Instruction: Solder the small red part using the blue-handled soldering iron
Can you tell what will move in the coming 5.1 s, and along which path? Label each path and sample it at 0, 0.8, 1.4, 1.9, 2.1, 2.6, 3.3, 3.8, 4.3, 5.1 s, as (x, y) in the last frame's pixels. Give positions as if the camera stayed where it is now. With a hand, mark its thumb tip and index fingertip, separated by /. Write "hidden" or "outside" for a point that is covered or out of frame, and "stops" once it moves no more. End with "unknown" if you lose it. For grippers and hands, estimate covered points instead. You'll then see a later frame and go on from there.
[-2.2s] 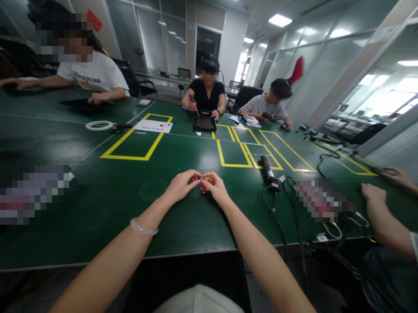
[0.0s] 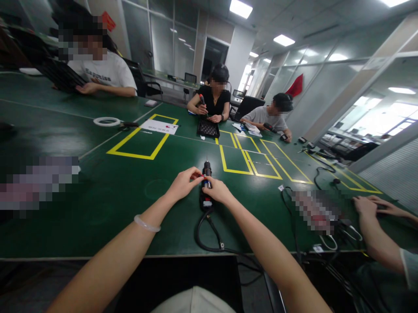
small red part: (204, 177) (207, 179) (209, 179) (210, 182) stops
left hand: (203, 178)/(202, 177) (206, 182)/(207, 180) stops
right hand: (204, 189)/(202, 179) (209, 180)/(207, 180) (211, 184)/(212, 178) (213, 181)/(212, 182) (213, 180)/(211, 184) (212, 182)/(211, 183) (210, 186)/(211, 180) (210, 186)/(211, 180) (210, 186)/(211, 181) (212, 182)/(211, 185)

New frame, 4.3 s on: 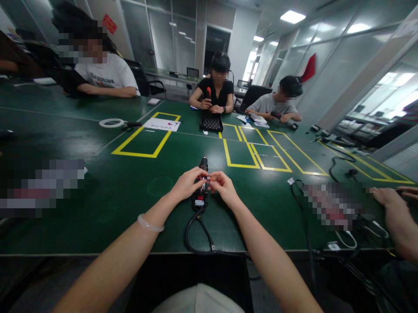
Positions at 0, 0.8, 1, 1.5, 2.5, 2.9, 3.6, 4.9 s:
small red part: (208, 177) (210, 179) (211, 179) (209, 180) (205, 199) (203, 201) hidden hidden
left hand: (205, 181)/(209, 177) (207, 182)/(210, 179) (208, 182)/(210, 180) (208, 182)/(209, 180) (207, 186)/(213, 180) (207, 186)/(213, 179) (204, 180)/(210, 178) (196, 169)/(202, 170)
right hand: (209, 183)/(211, 177) (212, 178)/(211, 181) (213, 177)/(213, 183) (213, 178)/(212, 179) (207, 203)/(207, 204) (205, 205)/(204, 204) (184, 230)/(189, 206) (191, 206)/(194, 192)

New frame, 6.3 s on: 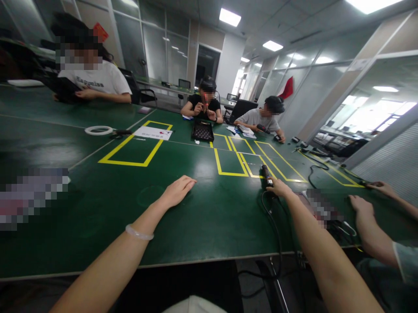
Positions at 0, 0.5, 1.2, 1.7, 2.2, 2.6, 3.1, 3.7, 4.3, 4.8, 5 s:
small red part: hidden hidden (230, 177) (198, 188) stops
left hand: (194, 182)/(197, 184) (195, 183)/(198, 185) (197, 186)/(200, 185) (198, 191)/(200, 187) (199, 191)/(201, 189) stops
right hand: (267, 188)/(268, 179) (270, 190)/(272, 189) (232, 180)/(232, 176) (199, 192)/(200, 187) (201, 191)/(201, 188) (202, 190)/(203, 188) (201, 191)/(202, 187) (202, 190)/(199, 188) (204, 189)/(203, 190) (203, 190)/(202, 188) (213, 183)/(211, 180)

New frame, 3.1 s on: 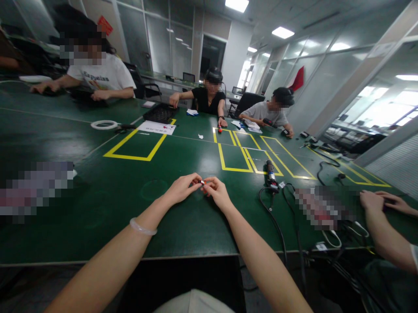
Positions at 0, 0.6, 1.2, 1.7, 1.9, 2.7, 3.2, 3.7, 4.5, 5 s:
black and blue corded soldering tool: (271, 176) (271, 176) (271, 176) (271, 176) (271, 176) (266, 176) (237, 178) (202, 182) stops
right hand: (204, 186)/(205, 182) (204, 185)/(202, 184) (206, 184)/(205, 185) (205, 186)/(205, 183) (215, 178)/(214, 176) (264, 181)/(267, 174) (232, 186)/(232, 179) (198, 194)/(199, 186) (208, 184)/(206, 182) (208, 187)/(209, 184)

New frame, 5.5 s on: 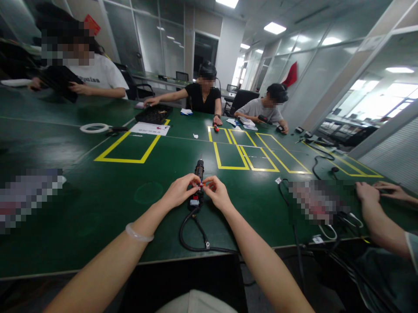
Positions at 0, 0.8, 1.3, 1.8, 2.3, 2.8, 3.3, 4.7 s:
black and blue corded soldering tool: (197, 184) (197, 184) (197, 184) (196, 184) (195, 185) (195, 184) (202, 181) (274, 173)
small red part: (201, 184) (204, 189) (201, 199) (203, 199) hidden hidden hidden hidden
left hand: (199, 188)/(201, 184) (197, 182)/(202, 181) (199, 192)/(205, 184) (200, 197)/(206, 183) (197, 186)/(204, 183) (193, 181)/(202, 180) (191, 178)/(199, 178) (197, 189)/(199, 183)
right hand: (204, 188)/(204, 184) (206, 192)/(207, 189) (204, 203)/(203, 199) (204, 203)/(201, 200) (193, 212)/(193, 202) (193, 211)/(185, 202) (205, 205)/(196, 198) (278, 186)/(271, 176)

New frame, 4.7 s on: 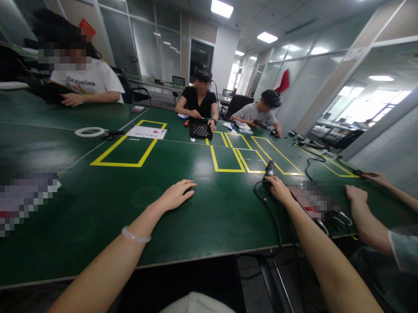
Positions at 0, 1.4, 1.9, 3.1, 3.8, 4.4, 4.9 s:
black and blue corded soldering tool: (269, 175) (269, 174) (269, 174) (269, 174) (269, 174) (266, 173) (260, 173)
small red part: hidden (235, 176) (197, 185) stops
right hand: (273, 187)/(266, 178) (236, 181)/(233, 176) (198, 185)/(198, 179) (198, 186)/(199, 183) (199, 184)/(198, 189) (263, 173)/(267, 168) (258, 178)/(258, 177)

